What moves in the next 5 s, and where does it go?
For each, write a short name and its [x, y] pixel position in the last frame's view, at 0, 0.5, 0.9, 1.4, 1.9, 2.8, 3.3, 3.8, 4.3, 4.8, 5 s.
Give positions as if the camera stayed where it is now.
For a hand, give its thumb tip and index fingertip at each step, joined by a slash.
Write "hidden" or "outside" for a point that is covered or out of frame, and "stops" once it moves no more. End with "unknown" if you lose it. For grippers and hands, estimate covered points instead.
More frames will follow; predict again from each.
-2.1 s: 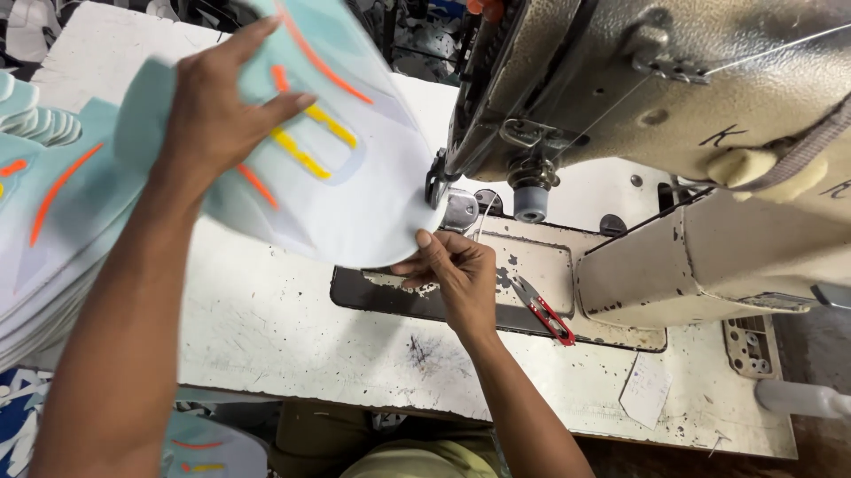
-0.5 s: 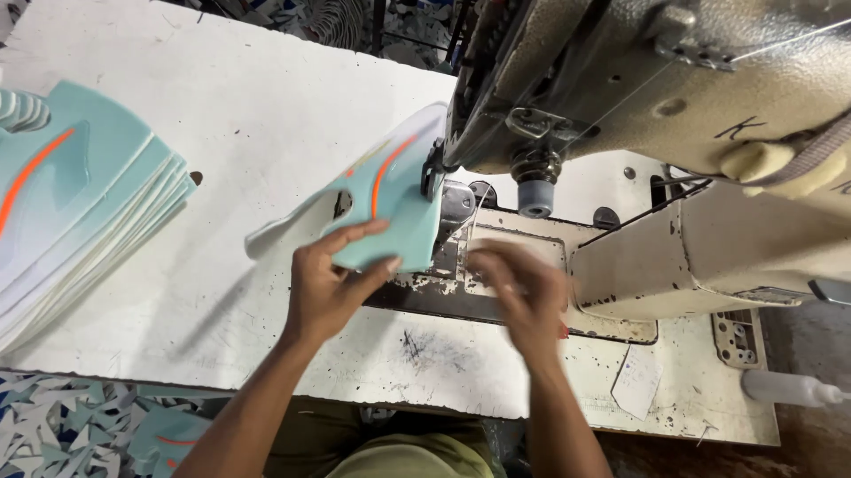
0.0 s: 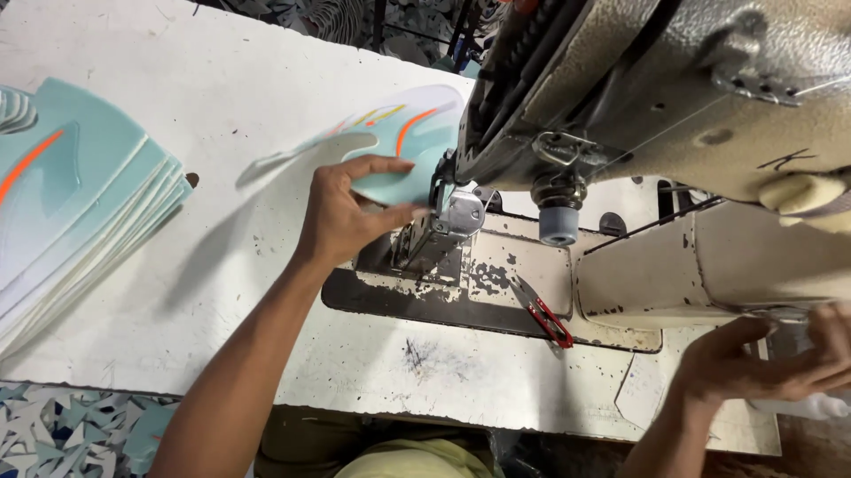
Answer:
mint and white shoe upper: [379, 139] [386, 149] [386, 149] [386, 149] [386, 149] [402, 99] hidden hidden hidden hidden hidden
mint and white shoe upper: [47, 186] [47, 186] outside [329, 384] [337, 337] [344, 273] [360, 295] [324, 217] [326, 139] [263, 194] [274, 240]
left hand: [419, 210]/[411, 169] [255, 191]/[162, 86] [47, 186]/outside [382, 330]/[380, 270] [405, 258]/[396, 201] [437, 223]/[413, 168] [377, 259]/[332, 179] [363, 173]/[351, 111] [352, 93]/[318, 21] [254, 247]/[229, 173] [288, 320]/[265, 259]
right hand: [778, 320]/[812, 309] [773, 326]/[792, 315] [742, 330]/[783, 324] [420, 335]/[413, 336] [420, 303]/[414, 305] [457, 177]/[466, 149] [486, 278]/[466, 287] [407, 301]/[394, 297] [427, 242]/[408, 254] [423, 241]/[405, 257] [424, 244]/[408, 261]

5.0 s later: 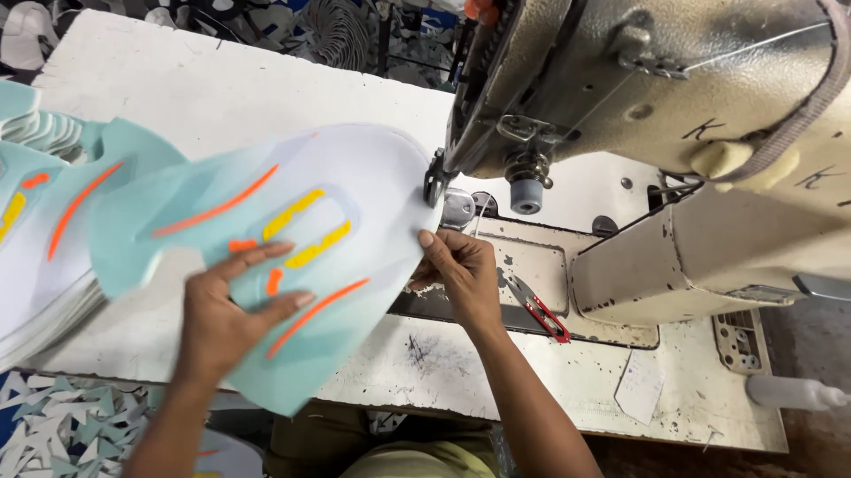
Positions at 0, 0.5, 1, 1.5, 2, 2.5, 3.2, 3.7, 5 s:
mint and white shoe upper: [299, 232] [331, 216] [375, 194] [389, 148] [391, 158] [391, 158] [391, 158] [391, 158] hidden
mint and white shoe upper: [33, 219] [33, 219] [33, 219] [33, 219] [33, 219] outside [339, 391] [343, 315] [372, 266]
left hand: [309, 300]/[291, 248] [354, 275]/[325, 223] [397, 282]/[389, 244] [422, 212]/[413, 183] [302, 226]/[227, 142] [97, 225]/[76, 146] [393, 336]/[400, 278] [396, 268]/[393, 215] [371, 241]/[342, 176]
right hand: [426, 236]/[413, 253] [406, 327]/[400, 329] [433, 255]/[427, 254] [792, 301]/[821, 290] [760, 316]/[791, 296] [768, 302]/[832, 294] [419, 339]/[412, 336] [423, 293]/[418, 296] [486, 280]/[469, 290]

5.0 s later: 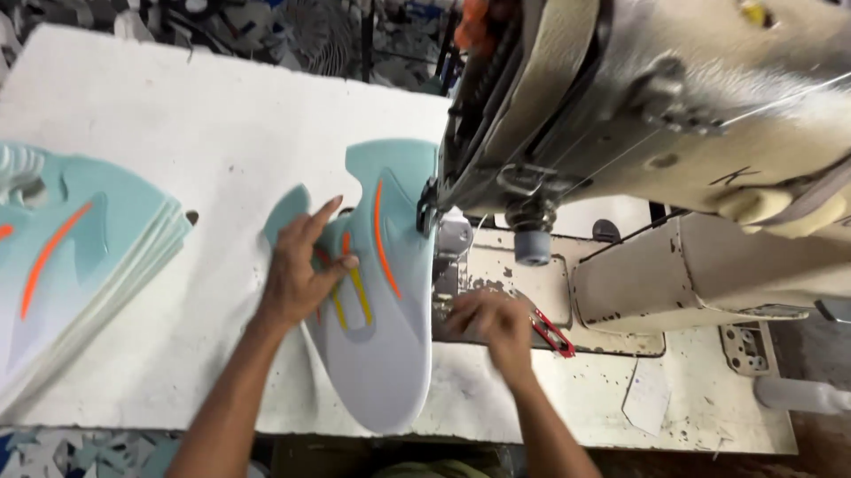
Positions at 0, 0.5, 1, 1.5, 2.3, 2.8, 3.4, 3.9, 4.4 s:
mint and white shoe upper: [362, 285] [336, 211] [319, 162] [292, 248] [363, 218] [378, 165] [388, 164] stops
mint and white shoe upper: [40, 259] [40, 259] [40, 259] [40, 259] [40, 259] [40, 259] [40, 259] [40, 259] outside
left hand: [360, 259]/[328, 194] [358, 172]/[347, 122] [320, 127]/[288, 78] [300, 315]/[279, 263] [388, 318]/[374, 265] [417, 233]/[399, 188] [126, 238]/[33, 153] [112, 251]/[72, 188] [108, 241]/[75, 180]
right hand: [478, 292]/[462, 301] [420, 279]/[412, 286] [426, 253]/[412, 263] [424, 254]/[413, 263] [417, 268]/[410, 275] [792, 300]/[835, 291] [787, 319]/[821, 307] [791, 313]/outside [780, 324]/outside

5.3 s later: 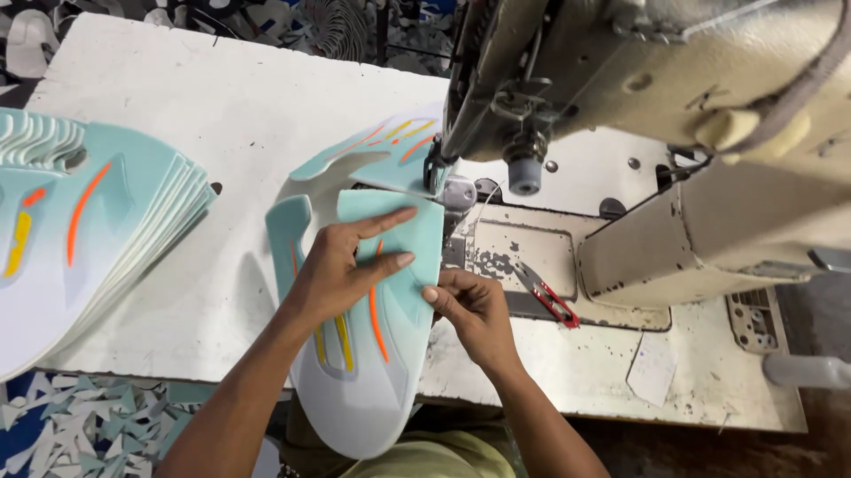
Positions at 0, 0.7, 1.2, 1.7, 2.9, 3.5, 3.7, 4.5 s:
mint and white shoe upper: [392, 142] [392, 142] [402, 117] hidden hidden hidden hidden hidden
mint and white shoe upper: [348, 321] [361, 287] [346, 257] [348, 252] [331, 133] [272, 166] [279, 203] [351, 200]
left hand: [410, 261]/[413, 213] [426, 232]/[410, 186] [445, 203]/[413, 163] [407, 216]/[358, 133] [358, 104]/[342, 57] [269, 195]/[250, 137] [276, 262]/[267, 209] [348, 294]/[312, 221]
right hand: [426, 290]/[418, 288] [432, 239]/[427, 249] [464, 172]/[468, 153] [499, 201]/[481, 214] [425, 212]/[409, 226] [420, 219]/[409, 235] [419, 218]/[407, 231] [409, 261]/[408, 280]

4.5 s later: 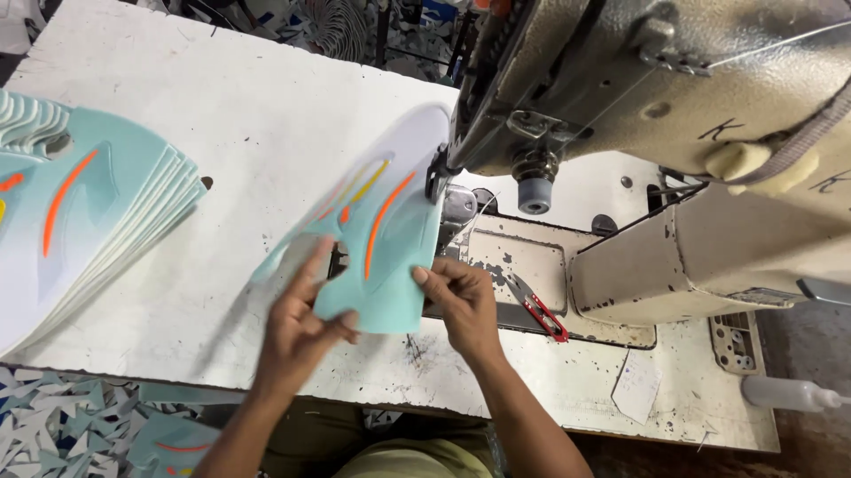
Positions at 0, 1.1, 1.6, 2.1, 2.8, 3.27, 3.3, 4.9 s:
mint and white shoe upper: [366, 212] [390, 145] [394, 148] [394, 148] [394, 148] [394, 148] [394, 148] hidden
mint and white shoe upper: [33, 212] [33, 212] outside [154, 366] [339, 323] [353, 307] [354, 306] [382, 282]
left hand: [359, 306]/[325, 231] [405, 214]/[386, 166] [135, 243]/[79, 137] [297, 329]/[289, 266] [400, 257]/[393, 205] [423, 254]/[409, 202] [425, 250]/[410, 199] [396, 251]/[347, 176]
right hand: [418, 273]/[415, 291] [750, 323]/[748, 309] [777, 323]/[824, 289] [397, 380]/[396, 330] [424, 300]/[414, 301] [428, 267]/[426, 280] [428, 264]/[426, 276] [514, 221]/[500, 221]

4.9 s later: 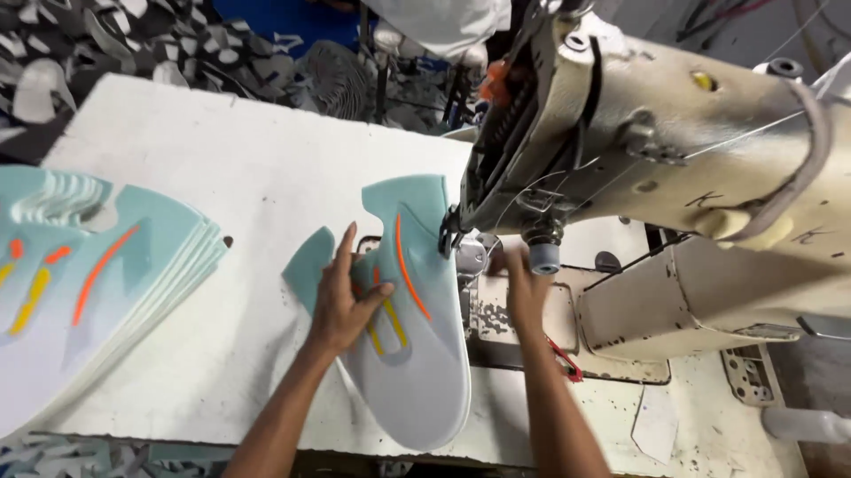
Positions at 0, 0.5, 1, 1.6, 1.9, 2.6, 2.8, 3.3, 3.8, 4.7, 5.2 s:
mint and white shoe upper: [388, 316] [347, 281] [352, 215] [309, 220] [308, 278] [370, 258] [371, 246] [389, 196] [398, 205] stops
mint and white shoe upper: [33, 285] [33, 285] [33, 285] [33, 285] [33, 285] [33, 285] [33, 285] [33, 285] [33, 285] [233, 378] [357, 376]
left hand: [400, 287]/[354, 221] [370, 235]/[368, 193] [374, 184]/[362, 144] [297, 235]/[276, 176] [316, 339]/[296, 283] [364, 347]/[330, 280] [394, 328]/[382, 284] [421, 261]/[409, 225] [304, 262]/[246, 187] [287, 349]/[270, 294] [407, 299]/[401, 252]
right hand: [509, 255]/[496, 256] [422, 326]/[416, 333] [430, 278]/[419, 283] [428, 277]/[417, 286] [425, 280]/[417, 281] [419, 312]/[418, 322] [428, 290]/[422, 290] [768, 337]/[804, 322] [750, 344]/[759, 332] [434, 418]/[441, 360] [427, 344]/[412, 335]

